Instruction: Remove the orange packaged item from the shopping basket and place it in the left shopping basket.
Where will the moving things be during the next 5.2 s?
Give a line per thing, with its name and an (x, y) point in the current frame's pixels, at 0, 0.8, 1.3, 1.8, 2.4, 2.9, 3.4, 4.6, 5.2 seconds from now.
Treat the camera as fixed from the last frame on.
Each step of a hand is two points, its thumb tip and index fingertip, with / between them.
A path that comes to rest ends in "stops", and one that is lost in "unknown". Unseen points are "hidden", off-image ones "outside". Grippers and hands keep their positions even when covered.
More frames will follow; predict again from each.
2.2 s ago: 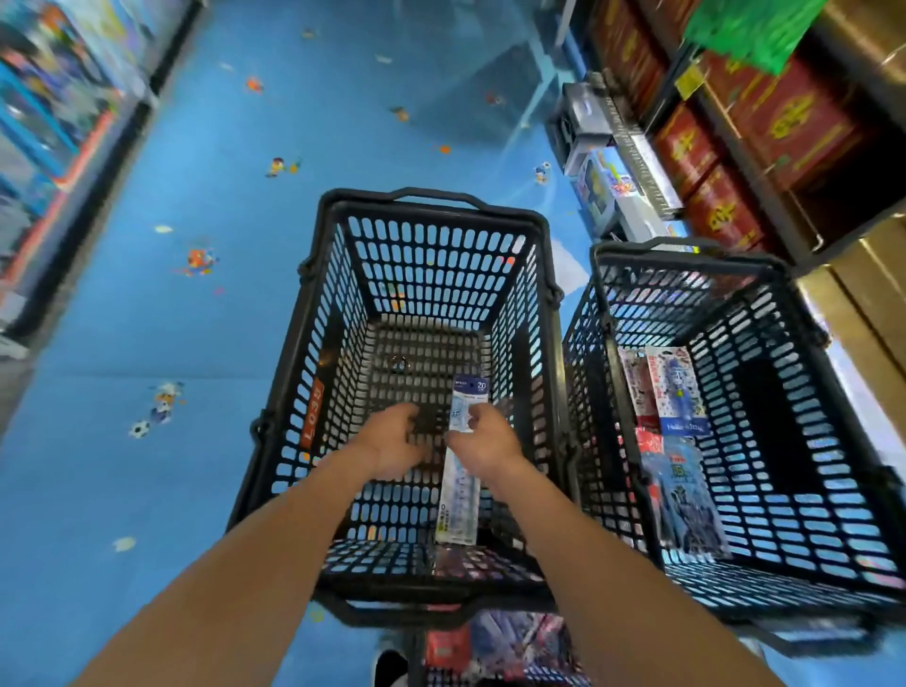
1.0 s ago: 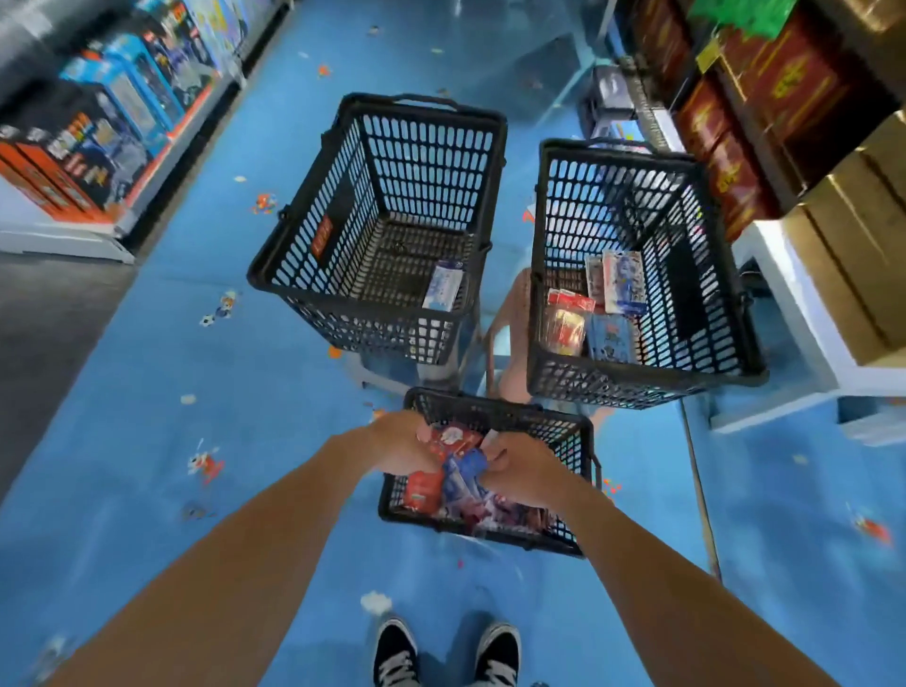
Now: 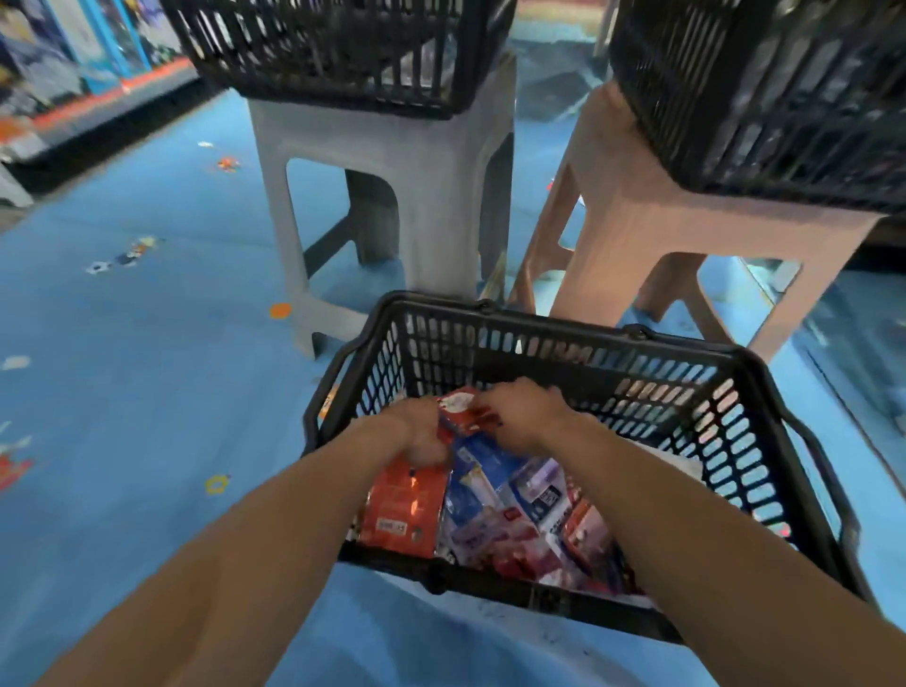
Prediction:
stack of orange and blue Hello Kitty packs: (460, 411) (459, 366) (469, 358) (487, 366) (491, 363) (484, 352) (559, 383) (496, 342) (521, 390)
left hand: (458, 462)/(441, 437) (431, 371)/(437, 351) (439, 364)/(450, 353) (450, 370)/(466, 357) (461, 350)/(475, 369) (475, 354)/(482, 341) (483, 448)/(487, 420) (403, 307)/(453, 330) (458, 403)/(449, 397)
right hand: (483, 426)/(467, 411) (552, 342)/(551, 331) (527, 336)/(529, 326) (509, 353)/(514, 351) (509, 343)/(520, 329) (479, 371)/(485, 353) (563, 403)/(555, 374) (497, 355)/(496, 330) (512, 397)/(520, 380)

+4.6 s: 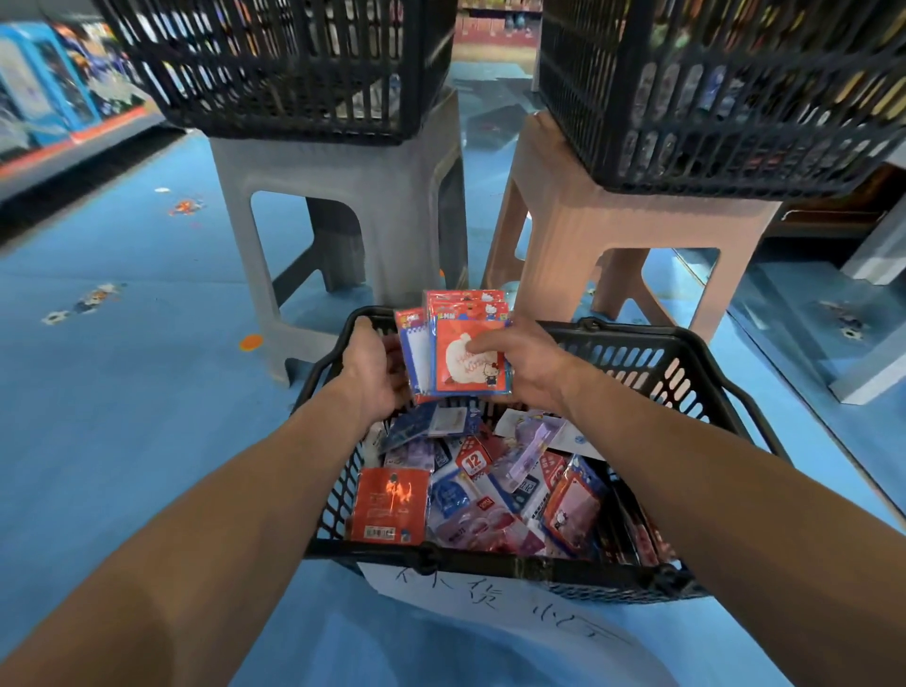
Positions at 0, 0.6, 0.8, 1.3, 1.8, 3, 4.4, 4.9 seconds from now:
stack of orange and blue Hello Kitty packs: (464, 344) (493, 388) (506, 392) (494, 379) (508, 350) (497, 382) (506, 374) (545, 388)
left hand: (374, 320)/(423, 337) (435, 407)/(425, 402) (434, 441)/(413, 415) (397, 371)/(396, 374) (423, 363)/(425, 354) (423, 458)/(394, 448) (434, 404)/(439, 398) (427, 438)/(434, 418)
right hand: (465, 354)/(463, 332) (485, 394)/(490, 378) (491, 398)/(507, 379) (492, 387)/(489, 373) (502, 349)/(499, 340) (487, 386)/(494, 367) (505, 375)/(532, 338) (543, 393)/(542, 379)

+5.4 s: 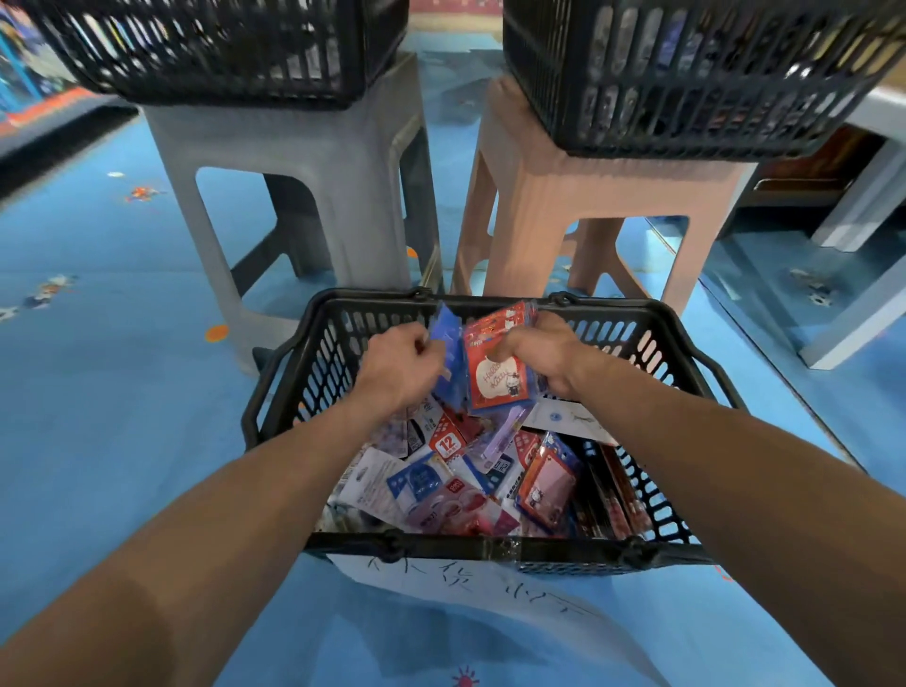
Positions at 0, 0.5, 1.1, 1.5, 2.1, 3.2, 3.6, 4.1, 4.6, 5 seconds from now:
stack of orange and blue Hello Kitty packs: (498, 358) (467, 328) (469, 354) (457, 390) (447, 388) (471, 345) (457, 334) (444, 339) (436, 341) (423, 328)
left hand: (433, 338)/(427, 360) (457, 324)/(435, 317) (472, 373)/(477, 356) (467, 407)/(448, 374) (453, 403)/(454, 378) (486, 377)/(492, 357) (479, 385)/(467, 337) (469, 360)/(458, 347) (456, 382)/(450, 357) (435, 354)/(444, 348)
right hand: (486, 368)/(497, 337) (475, 286)/(458, 306) (484, 280)/(490, 317) (570, 454)/(583, 450) (500, 385)/(498, 377) (477, 264)/(475, 311) (472, 267)/(478, 296) (459, 275)/(463, 296) (448, 272)/(442, 293) (431, 342)/(420, 318)

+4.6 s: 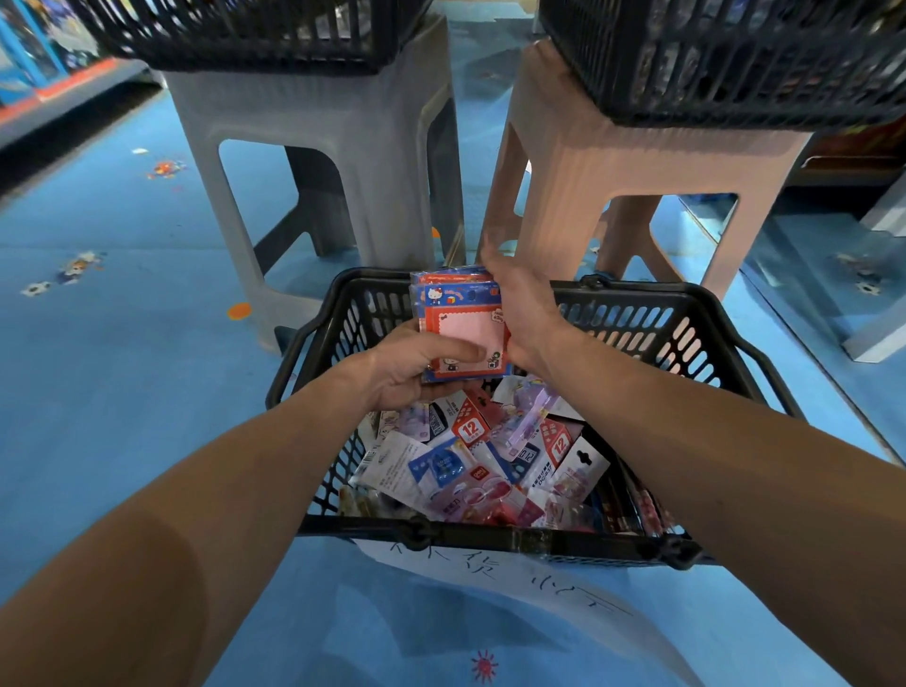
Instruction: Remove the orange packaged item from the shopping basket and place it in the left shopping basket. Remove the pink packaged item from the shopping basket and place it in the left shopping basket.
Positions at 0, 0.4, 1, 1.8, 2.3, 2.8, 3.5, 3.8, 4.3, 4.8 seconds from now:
stack of orange and blue Hello Kitty packs: (463, 324) (450, 310) (421, 182) hidden outside outside outside outside outside hidden
left hand: (484, 367)/(476, 340) (462, 338)/(470, 331) (406, 225)/(421, 218) unknown
right hand: (478, 252)/(470, 274) (458, 325)/(447, 300) (437, 198)/(419, 162) unknown

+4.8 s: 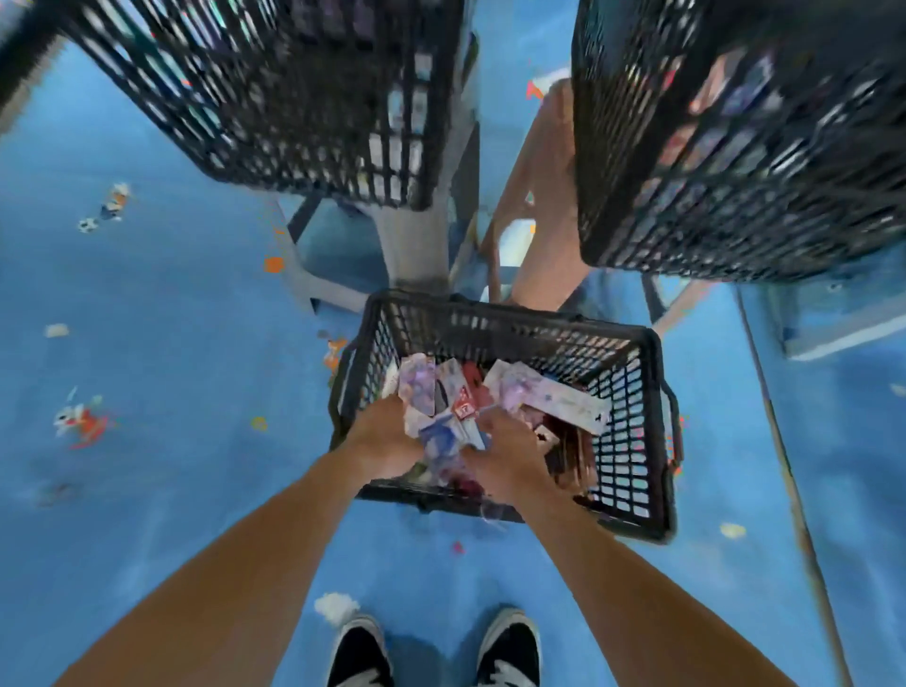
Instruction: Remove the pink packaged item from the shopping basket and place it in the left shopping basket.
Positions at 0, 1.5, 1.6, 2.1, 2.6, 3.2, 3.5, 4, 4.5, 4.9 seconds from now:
bunch of pink and purple pony packs: (416, 385) (416, 354) (414, 355) (424, 351) (437, 354) (443, 350) (439, 346) (466, 340) (462, 328) (498, 341)
blue correction tape pack with white back: hidden (410, 458) (411, 463) (472, 384) (447, 434) (479, 451) stops
left hand: (416, 446)/(404, 432) (410, 383)/(407, 372) (407, 385)/(407, 373) (418, 382)/(433, 380) (442, 376)/(454, 376) (441, 368)/(453, 361) (436, 365)/(451, 358) (438, 353)/(451, 353) (459, 335)/(475, 337) (420, 382)/(420, 374)
right hand: (466, 452)/(472, 423) (420, 435)/(412, 431) (417, 436)/(418, 437) (478, 354)/(477, 348) (464, 404)/(461, 405) (504, 389)/(528, 370) (497, 377)/(502, 364) (487, 361)/(502, 341) (455, 364)/(462, 340) (487, 374)/(492, 356)

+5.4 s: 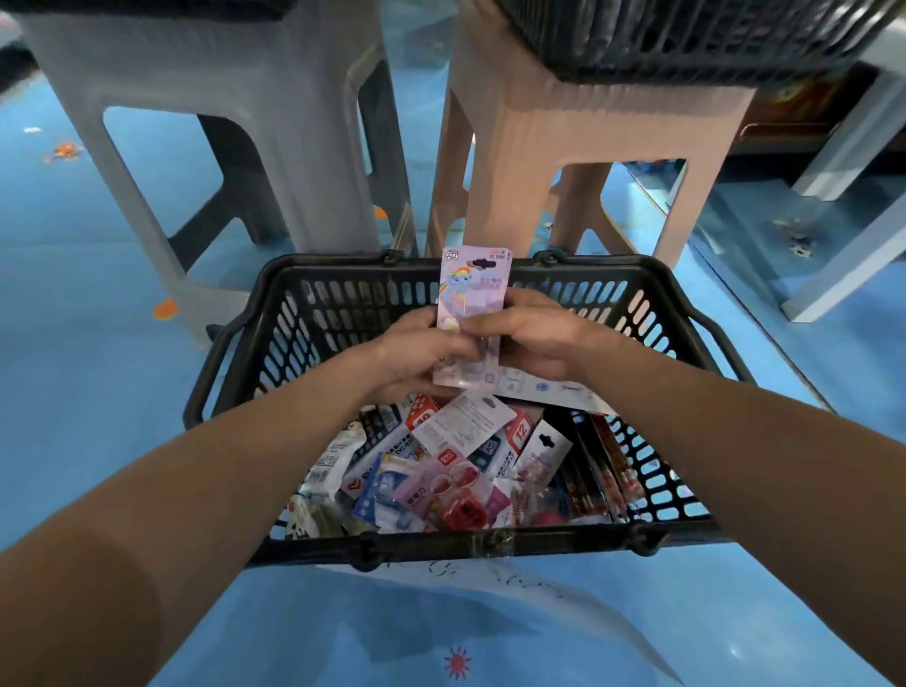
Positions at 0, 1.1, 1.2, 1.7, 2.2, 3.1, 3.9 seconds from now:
bunch of pink and purple pony packs: (470, 317) (434, 319) (438, 318) (456, 322) (441, 332) (436, 354) (417, 334)
left hand: (477, 362)/(482, 327) (454, 356)/(450, 344) (482, 336)/(465, 335) (491, 396)/(481, 347) (473, 347)/(474, 350) (452, 388)/(453, 377) (438, 351)/(447, 356)
right hand: (462, 334)/(453, 309) (525, 327)/(539, 329) (518, 317)/(530, 316) (496, 310)/(479, 306) (464, 330)/(477, 312) (515, 471)/(504, 472) (468, 333)/(488, 328)

